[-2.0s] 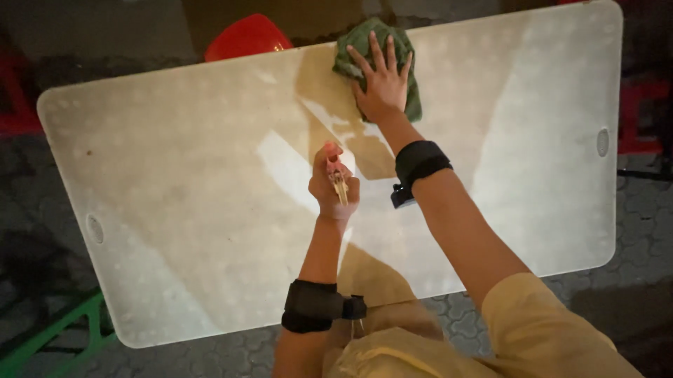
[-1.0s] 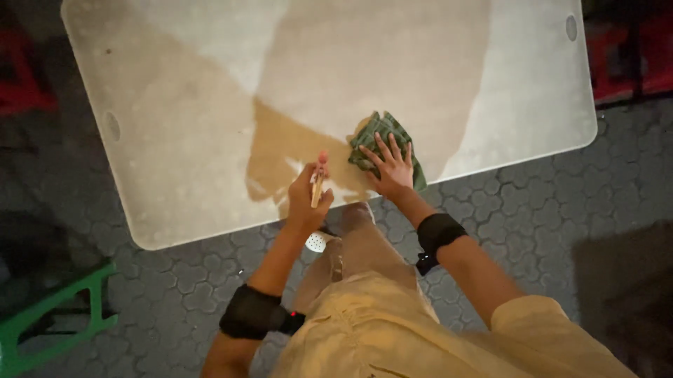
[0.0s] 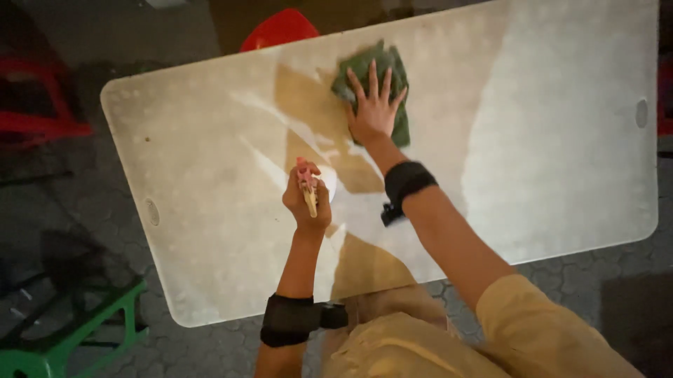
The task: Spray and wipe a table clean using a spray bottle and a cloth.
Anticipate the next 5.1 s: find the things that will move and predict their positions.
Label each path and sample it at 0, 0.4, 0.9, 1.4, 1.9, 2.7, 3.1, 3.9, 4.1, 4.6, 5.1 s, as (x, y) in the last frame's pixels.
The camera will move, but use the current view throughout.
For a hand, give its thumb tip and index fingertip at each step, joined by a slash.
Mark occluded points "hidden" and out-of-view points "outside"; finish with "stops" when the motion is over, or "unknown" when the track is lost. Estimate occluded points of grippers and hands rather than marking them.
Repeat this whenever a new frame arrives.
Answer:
green cloth: (373, 90) (359, 70) (374, 219) (369, 245) (338, 129) (342, 99) (338, 238) (305, 130) (289, 85) (278, 127) (290, 272)
white spray bottle with pink trigger: (313, 185) (306, 185) (299, 265) (287, 290) (281, 236) (265, 241) (255, 297) (242, 253) (222, 227) (220, 254) (209, 314)
left hand: (316, 181)/(315, 170) (311, 180)/(308, 169) (301, 265)/(302, 256) (291, 275)/(287, 278) (284, 233)/(285, 222) (269, 241)/(265, 226) (259, 299)/(255, 284) (249, 245)/(244, 241) (231, 224)/(224, 213) (221, 248)/(219, 239) (211, 315)/(207, 301)
right hand: (346, 106)/(351, 70) (339, 85)/(334, 52) (352, 238)/(344, 215) (348, 259)/(344, 235) (314, 144)/(314, 111) (317, 124)/(318, 91) (319, 256)/(319, 232) (283, 153)/(280, 118) (266, 105)/(265, 69) (265, 156)/(251, 127) (279, 298)/(265, 272)

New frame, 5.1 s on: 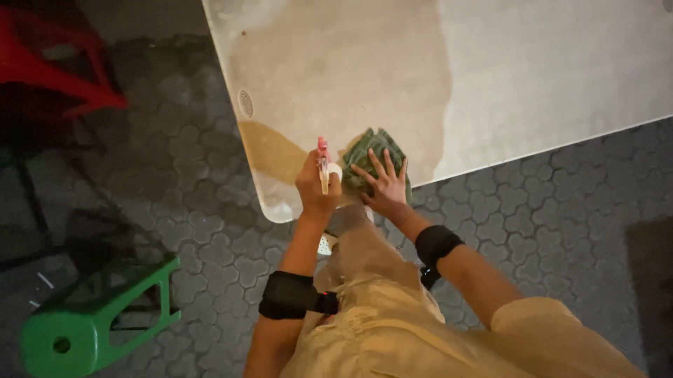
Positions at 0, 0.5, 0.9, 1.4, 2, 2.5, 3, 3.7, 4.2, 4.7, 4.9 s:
green cloth: (375, 164) (361, 113) (322, 1) outside (346, 165) (317, 123) outside (299, 146) (270, 24) (254, 83) (279, 159)
white spray bottle with pink trigger: (327, 169) (313, 152) (298, 139) (295, 140) (275, 211) (263, 180) (249, 148) (239, 154) (243, 178) (238, 179) (245, 188)
left hand: (328, 171)/(326, 154) (319, 146)/(317, 138) (301, 134)/(299, 125) (298, 139)/(295, 126) (281, 212)/(280, 196) (268, 182)/(266, 170) (256, 150)/(254, 139) (246, 159)/(239, 137) (246, 182)/(243, 169) (241, 177)/(237, 168) (253, 189)/(246, 179)
right hand: (362, 196)/(352, 164) (342, 142)/(337, 108) (298, 24)/outside (304, 16)/outside (328, 184)/(325, 155) (295, 144)/(294, 112) (263, 17)/outside (295, 181)/(270, 155) (253, 45)/(245, 11) (247, 121)/(227, 93) (277, 191)/(253, 167)

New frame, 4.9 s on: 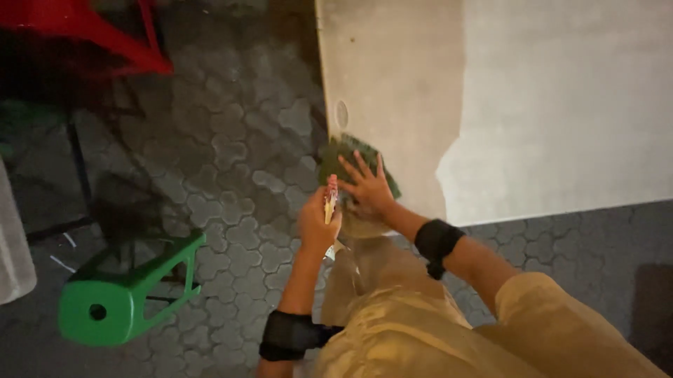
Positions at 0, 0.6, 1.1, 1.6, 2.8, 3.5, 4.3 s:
green cloth: (356, 173) (407, 206) (389, 130) (358, 9) (400, 175) (382, 11) (365, 148)
white spray bottle with pink trigger: (330, 204) (349, 249) (361, 198) (355, 171) (364, 233) (373, 151) (368, 237)
left hand: (337, 206)/(332, 195) (355, 249)/(354, 240) (370, 200)/(360, 180) (359, 168)/(348, 151) (364, 228)/(364, 218) (368, 142)/(361, 124) (369, 233)/(365, 221)
right hand: (348, 204)/(331, 178) (389, 231)/(383, 205) (363, 152)/(360, 119) (337, 28)/outside (385, 205)/(372, 178) (356, 31)/outside (354, 183)/(340, 157)

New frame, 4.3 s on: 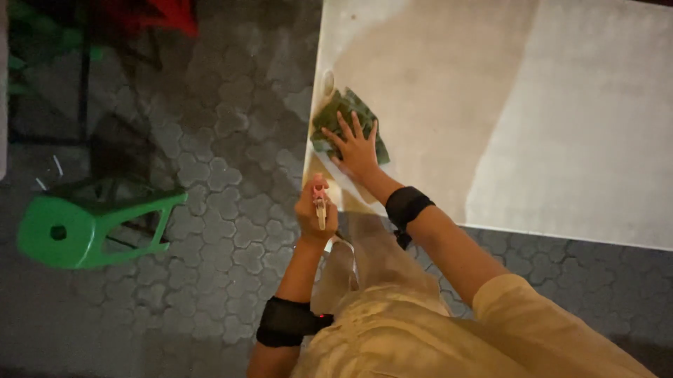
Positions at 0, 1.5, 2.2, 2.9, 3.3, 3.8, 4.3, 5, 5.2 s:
green cloth: (348, 127) (388, 9) (376, 176) (403, 103) (412, 15) (411, 20) (415, 156) (414, 172) (419, 151)
white spray bottle with pink trigger: (323, 198) (331, 114) (327, 189) (347, 143) (369, 84) (367, 80) (370, 101) (366, 130) (360, 129)
left hand: (325, 197)/(323, 182) (333, 112)/(326, 94) (329, 181)/(323, 164) (347, 140)/(342, 121) (374, 83)/(367, 66) (369, 74)/(367, 59) (373, 104)/(376, 86) (369, 136)/(372, 115) (363, 122)/(365, 112)
right hand: (330, 159)/(321, 129) (363, 13)/outside (357, 206)/(352, 173) (378, 126)/(384, 88) (386, 26)/outside (386, 40)/(396, 5) (386, 190)/(396, 150) (386, 199)/(393, 162) (390, 174)/(400, 136)

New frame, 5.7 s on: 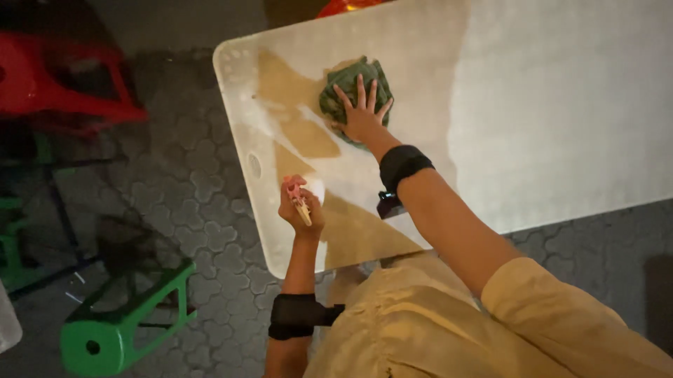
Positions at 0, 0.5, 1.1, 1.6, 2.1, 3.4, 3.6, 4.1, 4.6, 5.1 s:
green cloth: (356, 99) (339, 39) (374, 120) (407, 200) (402, 191) (404, 117) (421, 179) (434, 212) (410, 99) (409, 14)
white spray bottle with pink trigger: (303, 196) (313, 174) (315, 168) (357, 228) (359, 241) (377, 184) (385, 204) (399, 228) (399, 184) (399, 135)
left hand: (301, 184)/(300, 178) (316, 172)/(302, 159) (312, 162)/(311, 157) (363, 228)/(357, 218) (366, 239)/(357, 228) (375, 174)/(374, 170) (389, 204)/(385, 196) (405, 230)/(395, 210) (400, 175)/(393, 164) (404, 131)/(397, 117)
right hand: (329, 126)/(335, 85) (313, 61)/(314, 16) (358, 153)/(353, 118) (398, 232)/(387, 206) (392, 213)/(388, 194) (386, 138)/(391, 119) (407, 199)/(409, 179) (419, 232)/(420, 214) (389, 117)/(398, 100) (379, 18)/outside

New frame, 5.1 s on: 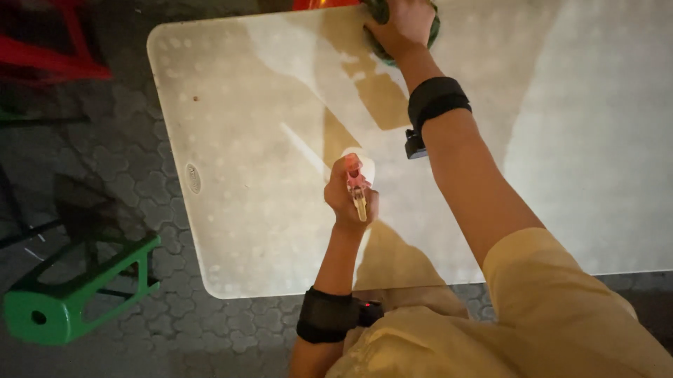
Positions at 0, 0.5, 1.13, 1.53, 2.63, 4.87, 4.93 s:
green cloth: (401, 21) (409, 116) (420, 262) (420, 221) hidden (444, 40) (447, 42)
white spray bottle with pink trigger: (356, 181) (350, 189) (363, 292) (362, 276) (398, 189) (445, 170) (445, 171)
left hand: (364, 175)/(356, 160) (353, 180)/(350, 167) (368, 290)/(366, 283) (367, 272)/(366, 262) (402, 188)/(396, 171) (452, 170)/(445, 149) (450, 172)/(444, 151)
right hand: (366, 19)/outside (379, 127)/(396, 107) (399, 274)/(407, 257) (398, 236)/(410, 210) unknown

